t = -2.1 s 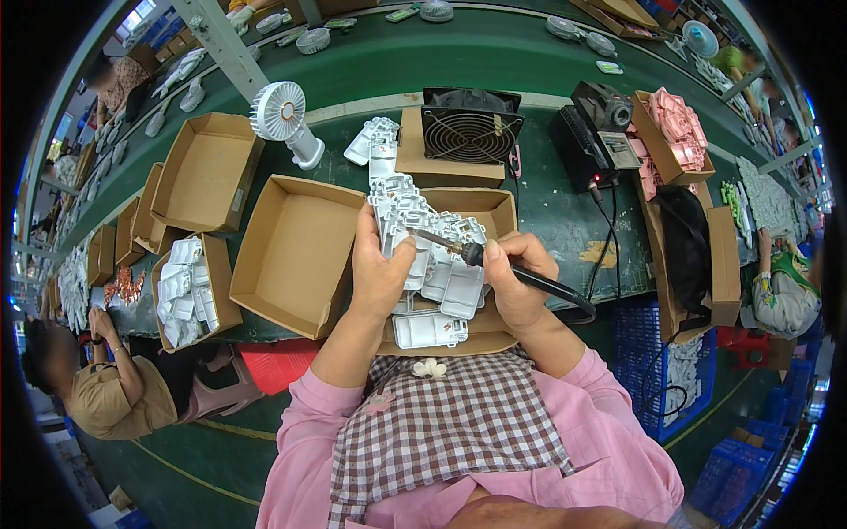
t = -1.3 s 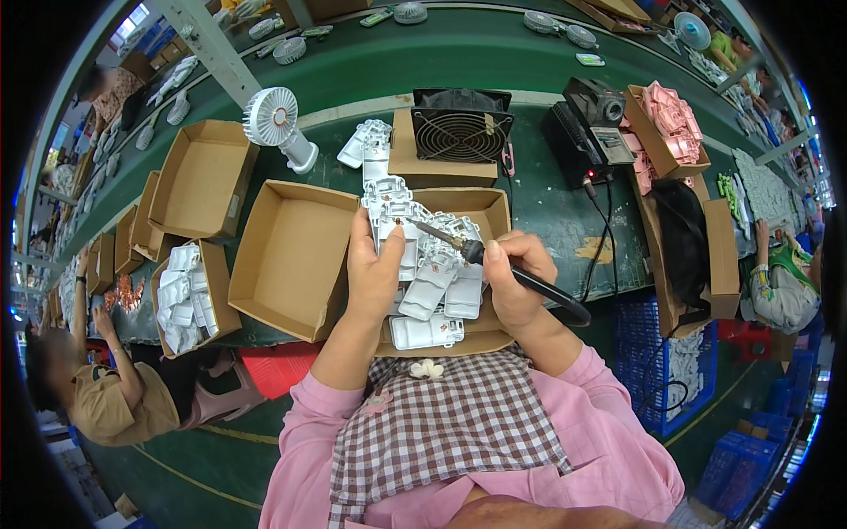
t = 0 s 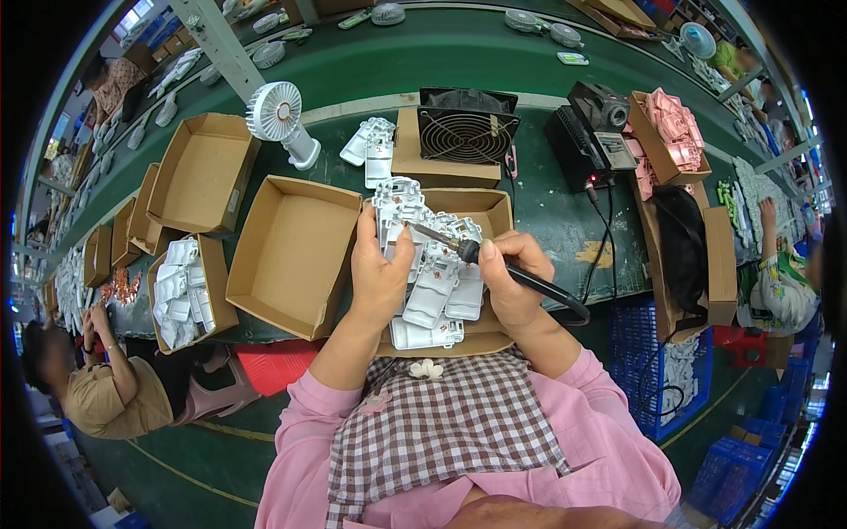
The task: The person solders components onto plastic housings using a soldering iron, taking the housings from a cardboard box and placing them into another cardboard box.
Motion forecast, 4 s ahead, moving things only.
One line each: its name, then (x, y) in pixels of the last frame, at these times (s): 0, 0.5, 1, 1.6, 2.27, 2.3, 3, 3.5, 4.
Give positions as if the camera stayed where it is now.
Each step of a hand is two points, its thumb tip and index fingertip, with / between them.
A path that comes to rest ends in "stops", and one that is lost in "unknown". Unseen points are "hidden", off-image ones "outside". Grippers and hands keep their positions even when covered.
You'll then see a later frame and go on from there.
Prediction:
black soldering iron: (490, 261) (488, 261) (510, 261) (497, 263) (497, 263) (497, 263) (495, 261) (515, 265) (498, 261)
bunch of white plastic housings: (398, 217) (400, 217) (363, 204) (402, 224) (401, 223) (401, 223) (406, 226) (414, 230) (404, 228)
left hand: (407, 232)/(393, 201) (407, 235)/(393, 203) (364, 212)/(363, 196) (404, 231)/(399, 209) (404, 230)/(399, 212) (404, 231)/(399, 212) (410, 234)/(406, 216) (429, 235)/(409, 220) (404, 223)/(411, 217)
right hand: (481, 248)/(490, 255) (479, 249)/(489, 254) (502, 252)/(511, 253) (488, 251)/(502, 259) (489, 250)/(502, 258) (491, 250)/(503, 258) (488, 248)/(500, 257) (520, 256)/(524, 259) (498, 245)/(504, 256)

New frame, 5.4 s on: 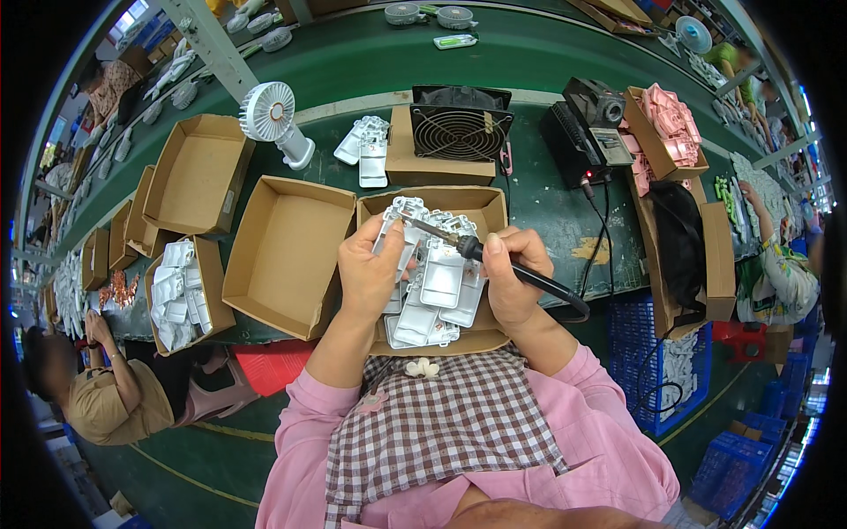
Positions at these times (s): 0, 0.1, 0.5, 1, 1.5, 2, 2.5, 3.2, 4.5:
black soldering iron: (490, 257) (488, 257) (487, 258) (505, 254) (550, 269) (616, 273) (599, 254) (580, 250) (515, 303)
cardboard box of white housings: (437, 272) (437, 272) (437, 272) (437, 272) (439, 267) (402, 187) outside (468, 36) (355, 102)
shallow cardboard box: (287, 255) (287, 255) (287, 255) (287, 255) (287, 255) (287, 255) (287, 255) (287, 255) (389, 303)
left hand: (400, 223)/(410, 220) (401, 224)/(412, 221) (403, 226)/(413, 221) (378, 254)/(358, 226) (366, 304)/(357, 311) (249, 269)/(248, 258) outside/(342, 19) (411, 41)/(407, 50) (367, 384)/(376, 367)
right hand: (488, 241)/(496, 254) (484, 241)/(493, 253) (483, 241)/(492, 253) (506, 240)/(509, 249) (546, 245)/(542, 257) (615, 264)/(614, 259) (593, 243)/(605, 239) (561, 251)/(587, 241) (508, 316)/(517, 296)

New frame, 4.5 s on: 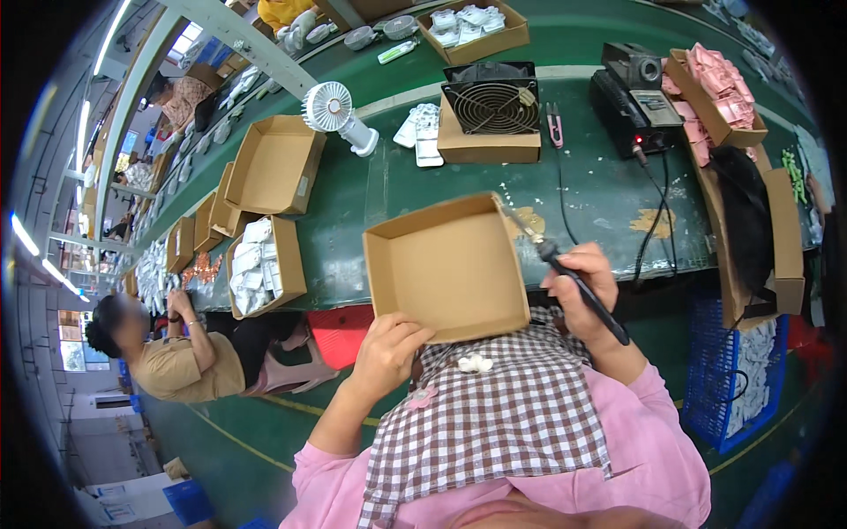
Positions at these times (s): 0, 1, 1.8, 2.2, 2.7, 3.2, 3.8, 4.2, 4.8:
black soldering iron: (561, 268) (547, 265) (571, 251) (566, 248) (558, 250) stops
shallow cardboard box: (446, 268) (492, 255) stops
cardboard box of white housings: (265, 266) (278, 266) (353, 221) stops
bunch of white plastic housings: hidden hidden (334, 172) (334, 172) (320, 162) (341, 197) (334, 206) (335, 202) (341, 196)
left hand: (419, 346)/(428, 329) (242, 300)/(253, 300) (340, 270)/(314, 265) (310, 186)/(300, 176) (323, 166)/(315, 166) (341, 204)/(327, 192) (317, 224)/(325, 191) (324, 223)/(323, 203) (339, 195)/(330, 195)
right hand: (553, 282)/(563, 261) (542, 274)/(549, 260) (576, 257)/(580, 238) (573, 256)/(578, 236) (561, 254)/(565, 240) stops

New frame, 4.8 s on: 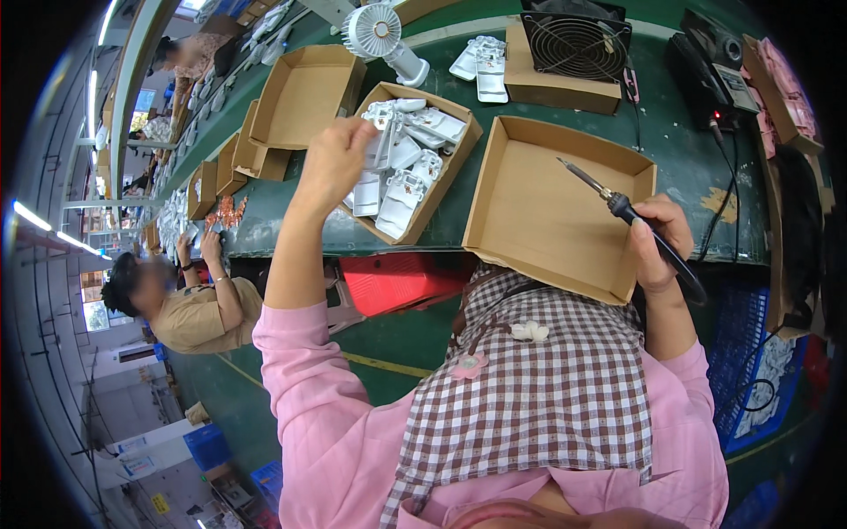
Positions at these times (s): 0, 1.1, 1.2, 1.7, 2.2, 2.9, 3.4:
black soldering iron: (631, 218) (631, 219) (632, 220) (633, 217) (634, 222) (665, 178) (644, 184)
bunch of white plastic housings: (380, 135) (371, 189) (376, 187) (394, 209) (414, 224) (466, 135) (511, 124)
left hand: (377, 135)/(365, 135) (377, 194)/(365, 177) (383, 194)/(363, 170) (400, 226)/(396, 183) (418, 242)/(385, 183) (467, 154)/(478, 107) (540, 136)/(504, 103)
right hand: (635, 226)/(640, 208) (633, 225)/(638, 209) (633, 227)/(638, 211) (635, 224)/(639, 209) (638, 228)/(642, 212) (676, 176)/(676, 162) (644, 181)/(654, 176)

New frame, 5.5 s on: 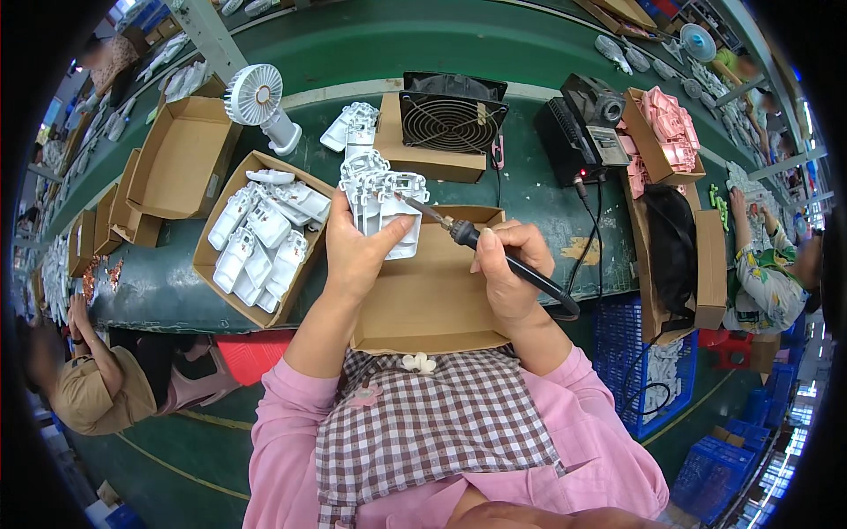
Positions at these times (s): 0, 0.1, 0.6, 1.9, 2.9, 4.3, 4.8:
black soldering iron: (484, 246) (484, 247) (505, 257) (481, 254) stops
right hand: (482, 236)/(492, 243) (481, 236)/(491, 243) (504, 253)/(512, 246) (479, 241)/(486, 249) stops

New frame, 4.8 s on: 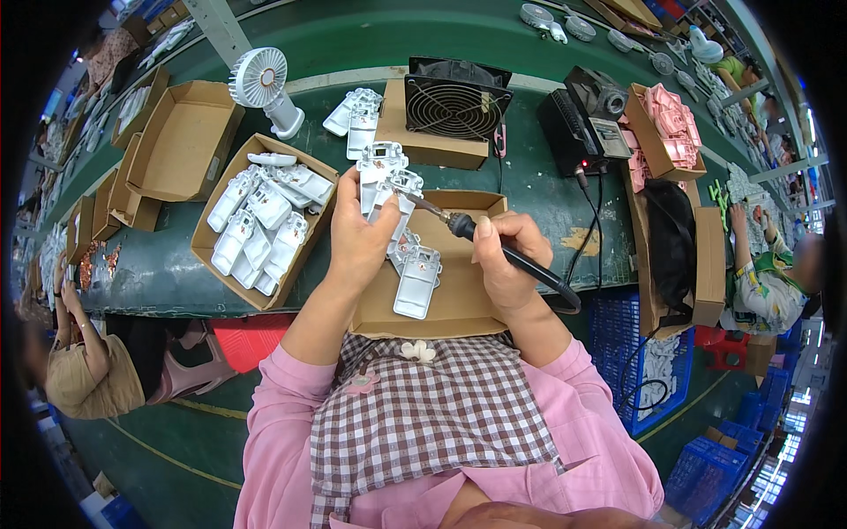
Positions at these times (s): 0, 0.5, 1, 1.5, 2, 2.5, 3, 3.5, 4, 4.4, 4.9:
black soldering iron: (483, 239) (482, 239) (504, 246) (488, 240) stops
bunch of white plastic housings: (388, 184) (391, 185) (404, 201) stops
left hand: (394, 199)/(374, 171) (397, 201)/(378, 172) (398, 200)/(407, 181) (397, 198)/(402, 191) (398, 195)/(404, 191) (403, 202)/(407, 195) (403, 202)/(406, 195) (407, 197)/(404, 194) (398, 193)/(405, 197) stops
right hand: (476, 226)/(488, 232) (472, 226)/(484, 232) (500, 233)/(511, 240) (486, 223)/(492, 235) (478, 226)/(490, 234) (481, 225)/(492, 233) (481, 225)/(492, 234) (491, 224)/(497, 231) (477, 223)/(486, 231) (476, 224)/(485, 231) (482, 220)/(490, 230)

